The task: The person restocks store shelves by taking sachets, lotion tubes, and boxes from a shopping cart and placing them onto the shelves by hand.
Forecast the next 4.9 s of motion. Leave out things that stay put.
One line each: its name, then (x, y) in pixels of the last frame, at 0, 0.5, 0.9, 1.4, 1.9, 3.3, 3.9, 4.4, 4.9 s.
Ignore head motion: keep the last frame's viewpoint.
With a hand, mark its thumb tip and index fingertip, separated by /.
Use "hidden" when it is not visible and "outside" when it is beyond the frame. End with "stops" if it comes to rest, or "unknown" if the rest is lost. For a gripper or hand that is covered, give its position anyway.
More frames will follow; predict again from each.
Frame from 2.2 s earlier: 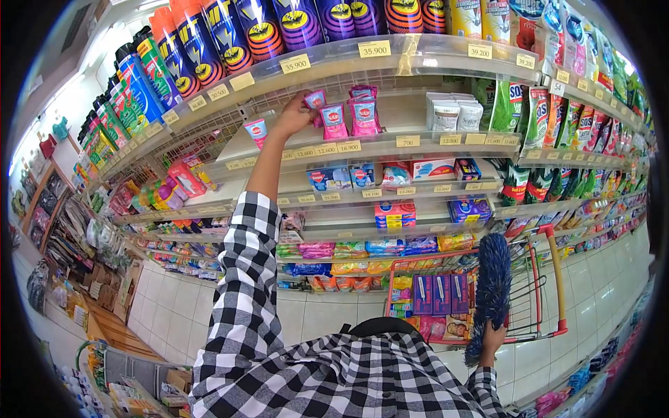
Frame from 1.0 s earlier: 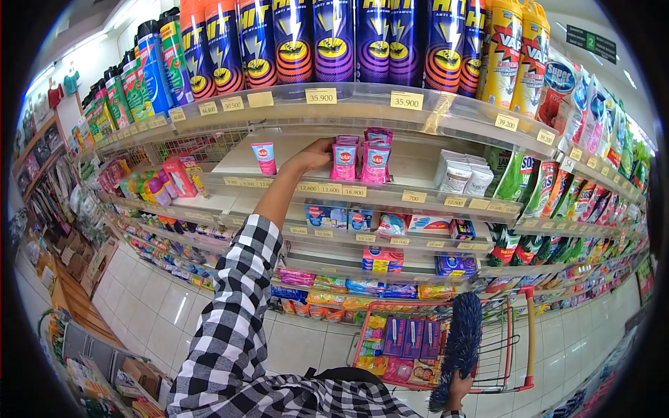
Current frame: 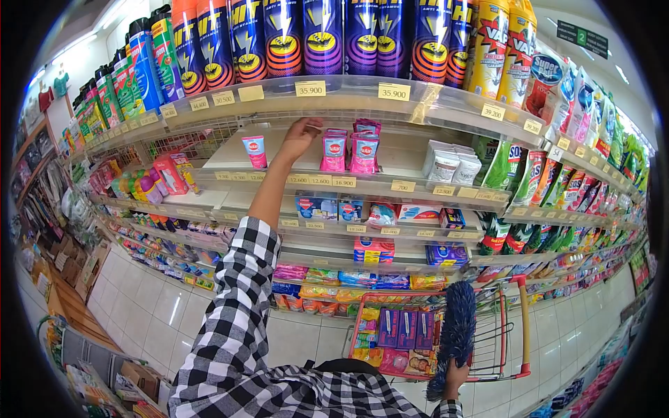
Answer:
blue fluffy duster: (458, 329) (458, 330) (459, 333) (490, 353) (499, 353) stops
left hand: (317, 135)/(324, 123) (305, 310)/(304, 315) (303, 392)/(305, 394) outside unknown
right hand: (453, 359)/(458, 359) (453, 357)/(459, 361) (457, 363)/(462, 364) (492, 379)/(493, 379) (503, 382)/(504, 380) stops

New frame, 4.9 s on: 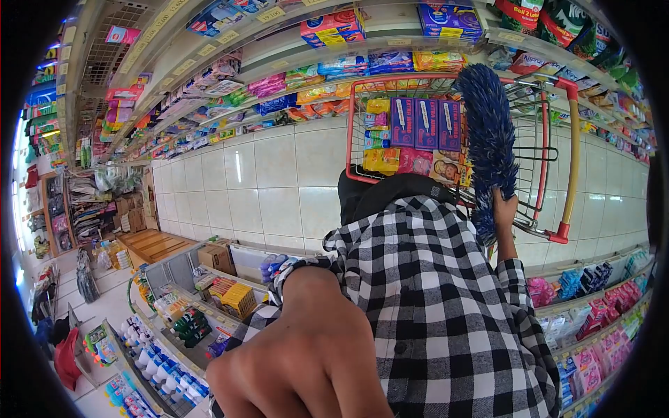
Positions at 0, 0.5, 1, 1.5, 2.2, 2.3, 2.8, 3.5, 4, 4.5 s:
left hand: outside/(261, 384) outside/(253, 384) (273, 409)/(256, 380) outside outside/(266, 403) outside/(280, 409) outside outside/(271, 417) outside/(238, 395) (172, 409)/(240, 381)

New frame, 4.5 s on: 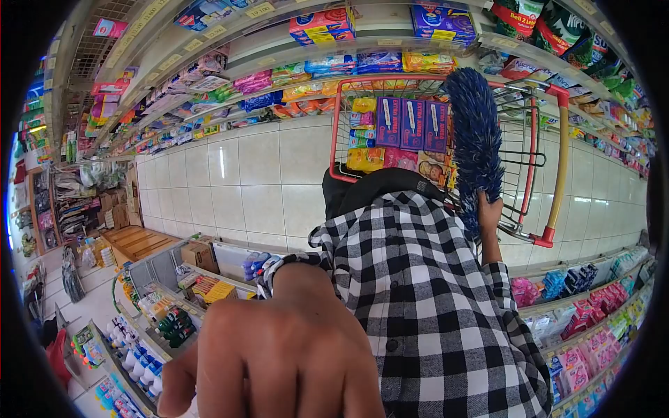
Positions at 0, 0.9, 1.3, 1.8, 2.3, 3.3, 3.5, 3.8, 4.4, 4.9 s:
blue fluffy duster: (477, 143) (477, 125) (476, 149) (493, 162) (481, 152) (397, 141) (399, 130) (399, 132) (419, 121) (416, 119)
pink lotion sachet bunch: (362, 119) (362, 119) (362, 119) (360, 121) (374, 135) (339, 168) (336, 161) (338, 156) (332, 154) (330, 150)
left hand: outside/(233, 392) (498, 255)/(477, 234) (362, 138)/(366, 131) (364, 110)/(370, 125) (381, 140)/(382, 132) (315, 149)/(338, 137) (309, 158)/(334, 147) (313, 152)/(337, 145) (309, 150)/(329, 140) (312, 153)/(325, 140)
right hand: (480, 190)/(480, 189) (482, 192)/(483, 194) (481, 195)/(484, 196) (488, 218)/(492, 209) (482, 198)/(485, 190) (448, 195)/(448, 185) (445, 189)/(443, 180) (445, 185)/(441, 180) (449, 185)/(449, 175) (445, 188)/(447, 180)

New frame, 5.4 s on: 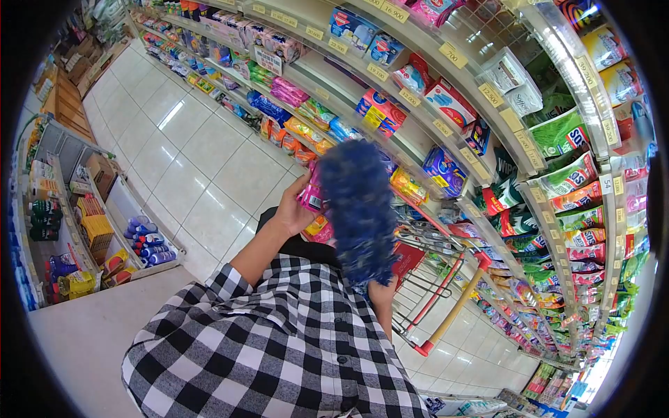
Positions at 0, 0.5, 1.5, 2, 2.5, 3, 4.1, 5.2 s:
blue fluffy duster: (359, 214) (346, 217) (377, 239) (374, 233) (370, 234) (375, 235) (363, 231) (362, 241)
pink lotion sachet bunch: (311, 189) (304, 199) outside outside outside outside hidden hidden
left hand: (308, 172)/(328, 174) (308, 171)/(325, 176) outside outside outside outside (430, 58)/(441, 55) (299, 243)/(304, 223)
right hand: (371, 275)/(371, 271) (370, 275)/(373, 271) (366, 287)/(373, 283) (367, 285)/(373, 282) (356, 282)/(372, 280) (362, 278)/(372, 277) (350, 280)/(361, 282) (354, 289)/(362, 285)

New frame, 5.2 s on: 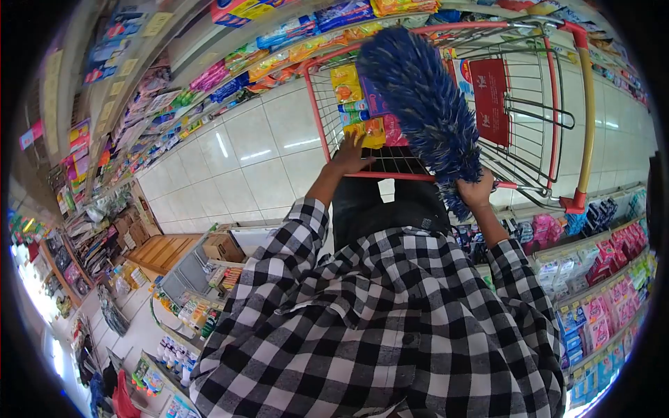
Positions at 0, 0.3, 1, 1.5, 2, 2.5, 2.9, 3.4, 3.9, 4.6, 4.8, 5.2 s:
blue fluffy duster: (423, 110) (419, 108) (434, 105) (417, 93) (394, 93) (373, 86) (363, 83) (329, 108) (347, 98) (295, 87) (338, 102) (406, 120)
green lotion tube with blue cap: (354, 117) (352, 123) (345, 146) (294, 164) (291, 159) (278, 158) (261, 168) (256, 172) (249, 156) (205, 129) (219, 145) (114, 144)
left hand: (372, 159)/(360, 133) (362, 130)/(357, 105) (329, 143)/(333, 131) (263, 151)/(284, 130) (254, 146)/(281, 133) (243, 153)/(268, 141) (225, 165)/(243, 152) (220, 170)/(239, 153) (224, 159)/(232, 134) (180, 121)/(191, 106) (197, 132)/(212, 123) (111, 158)/(108, 137)
right hand: (455, 175)/(463, 162) (451, 177)/(457, 165) (460, 168)/(462, 161) (449, 153)/(453, 144) (453, 156)/(454, 137) (436, 147)/(436, 128) (419, 137)/(417, 116) (415, 165)/(407, 144) (422, 172)/(420, 145) (337, 165)/(347, 143) (346, 159)/(367, 145) (380, 146)/(395, 154)

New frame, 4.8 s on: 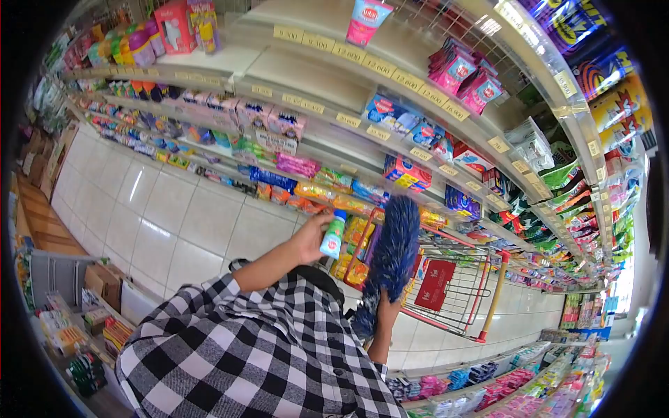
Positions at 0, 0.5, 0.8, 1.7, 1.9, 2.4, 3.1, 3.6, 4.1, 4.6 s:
blue fluffy duster: (392, 256) (396, 280) (391, 282) (392, 282) (393, 282) (392, 283) (392, 282) (393, 281) (391, 281) (419, 306)
green lotion tube with blue cap: (333, 235) (311, 155) (298, 27) (335, 13) (334, 13) (336, 14) (338, 15) (339, 15) (332, 18) (332, 18)
left hand: (333, 216)/(338, 218) (306, 162)/(303, 138) (294, 24)/(294, 13) (334, 9)/outside (333, 9)/(334, 1) (332, 21)/(332, 17) (330, 22)/(330, 19) (331, 23)/(332, 18) (312, 140)/(316, 135) (218, 272)/(213, 275)
right hand: (385, 287)/(391, 285) (376, 289)/(374, 298) (376, 286)/(373, 298) (377, 287)/(373, 299) (378, 287)/(375, 299) (378, 287)/(376, 301) (378, 287)/(376, 300) (378, 286)/(376, 301) (376, 292)/(385, 288) (399, 325)/(401, 326)

